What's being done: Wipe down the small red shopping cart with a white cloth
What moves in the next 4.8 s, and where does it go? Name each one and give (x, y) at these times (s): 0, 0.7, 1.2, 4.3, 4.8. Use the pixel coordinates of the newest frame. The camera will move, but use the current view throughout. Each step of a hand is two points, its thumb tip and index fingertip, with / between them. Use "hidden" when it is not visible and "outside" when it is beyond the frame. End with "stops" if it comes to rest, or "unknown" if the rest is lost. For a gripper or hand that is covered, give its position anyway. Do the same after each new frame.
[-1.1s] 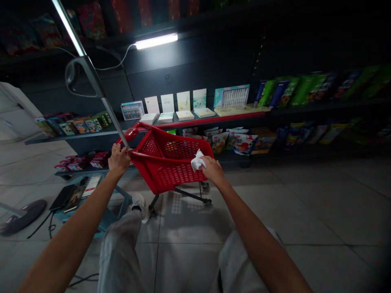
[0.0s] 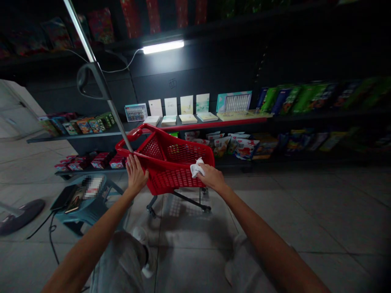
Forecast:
small red shopping cart: (171, 161) (161, 161) (159, 163) stops
white cloth: (197, 168) (188, 176) (203, 166) hidden (208, 183)
left hand: (148, 169)/(135, 156) (172, 177)/(171, 170) (172, 179)/(168, 172) (188, 179)/(184, 172) (186, 179)/(184, 174)
right hand: (198, 173)/(199, 165) (191, 180)/(187, 172) (206, 169)/(203, 164) unknown

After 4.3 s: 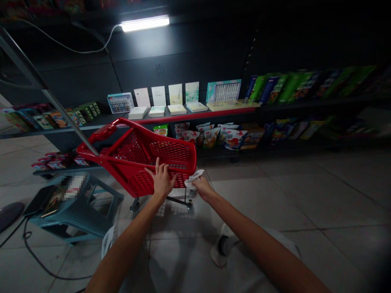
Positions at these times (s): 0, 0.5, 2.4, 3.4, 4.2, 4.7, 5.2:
small red shopping cart: (147, 161) (146, 160) (147, 161) (152, 167) (156, 171) (159, 172) (163, 174)
white cloth: hidden (196, 176) hidden (197, 149) (177, 167) (181, 169) (182, 162)
left hand: (175, 174)/(171, 167) (173, 174)/(171, 169) (162, 173)/(159, 176) (151, 182)/(147, 188) (137, 173)/(130, 162) unknown

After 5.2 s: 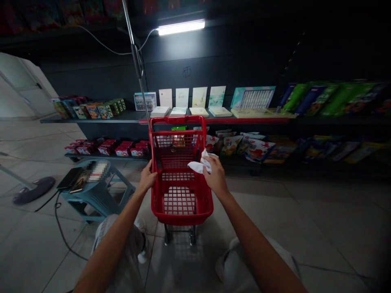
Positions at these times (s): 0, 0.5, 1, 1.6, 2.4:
small red shopping cart: (179, 173) (180, 177) (181, 178) (186, 184) (186, 185)
white cloth: (202, 164) (203, 165) (202, 161) (161, 138) (196, 140)
left hand: (158, 172)/(158, 159) (158, 165)/(155, 155) (159, 164)/(155, 151) (161, 170)/(155, 157) (162, 175)/(158, 158)
right hand: (206, 167)/(202, 158) (207, 168)/(205, 158) (207, 165)/(203, 160) (168, 143)/(163, 131) (204, 140)/(201, 135)

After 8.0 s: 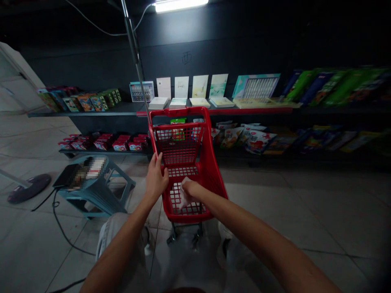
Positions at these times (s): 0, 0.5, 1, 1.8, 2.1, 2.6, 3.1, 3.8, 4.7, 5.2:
small red shopping cart: (185, 168) (182, 164) (183, 166) (182, 164) (182, 164) (182, 163) (178, 161) (177, 160) (184, 156) (185, 157)
white cloth: hidden hidden (183, 202) (174, 199) (163, 205) (179, 200) (171, 194) (177, 197) (169, 191) (178, 191)
left hand: (165, 167)/(162, 152) (159, 169)/(164, 165) (157, 168)/(164, 167) (162, 169)/(163, 161) (163, 174)/(167, 169) (162, 173)/(166, 169) (153, 167)/(158, 164) (173, 192)/(169, 197) (163, 190)/(167, 180) (162, 191)/(161, 196)

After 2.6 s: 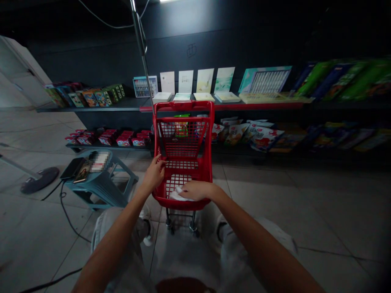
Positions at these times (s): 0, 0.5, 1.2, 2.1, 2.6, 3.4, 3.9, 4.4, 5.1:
small red shopping cart: (183, 158) (179, 156) (178, 155) (185, 151) (186, 152) (187, 151) (186, 150) (186, 151) (194, 150)
white cloth: (179, 195) (171, 188) (177, 191) (169, 185) (178, 185) (171, 177) (177, 185) (172, 182) (163, 182)
left hand: (163, 168)/(167, 164) (154, 161)/(159, 158) (173, 187)/(169, 191) (164, 184)/(168, 174) (162, 185)/(162, 190) (181, 196)/(171, 178) (180, 196)/(174, 182) (175, 195)/(174, 181) (162, 191)/(164, 176)
right hand: (178, 193)/(183, 197) (174, 188)/(178, 191) (176, 185)/(180, 187) (169, 187)/(169, 184) (184, 183)/(181, 185) (170, 184)/(170, 181) (173, 185)/(175, 185) (173, 183)/(175, 184) (162, 182)/(164, 179)

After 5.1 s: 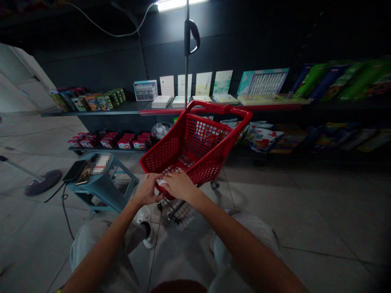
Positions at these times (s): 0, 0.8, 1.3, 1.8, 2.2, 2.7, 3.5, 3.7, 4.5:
white cloth: (162, 183) (201, 152) (167, 168) (165, 170) (163, 172) (182, 162) (188, 159) (180, 164) (162, 169)
left hand: (161, 192)/(163, 177) (154, 184)/(161, 172) (167, 180)/(165, 163) (162, 180)/(162, 162) (167, 180)/(162, 169) (168, 180)/(160, 177) (168, 179)/(161, 178) (169, 179)/(162, 177) (169, 180)/(160, 180)
right hand: (161, 183)/(163, 181) (205, 149)/(207, 151) (170, 165)/(175, 167) (160, 167)/(163, 168) (164, 168)/(169, 170) (187, 159)/(190, 161) (195, 161)/(193, 156) (186, 166)/(185, 162) (165, 171)/(171, 171)

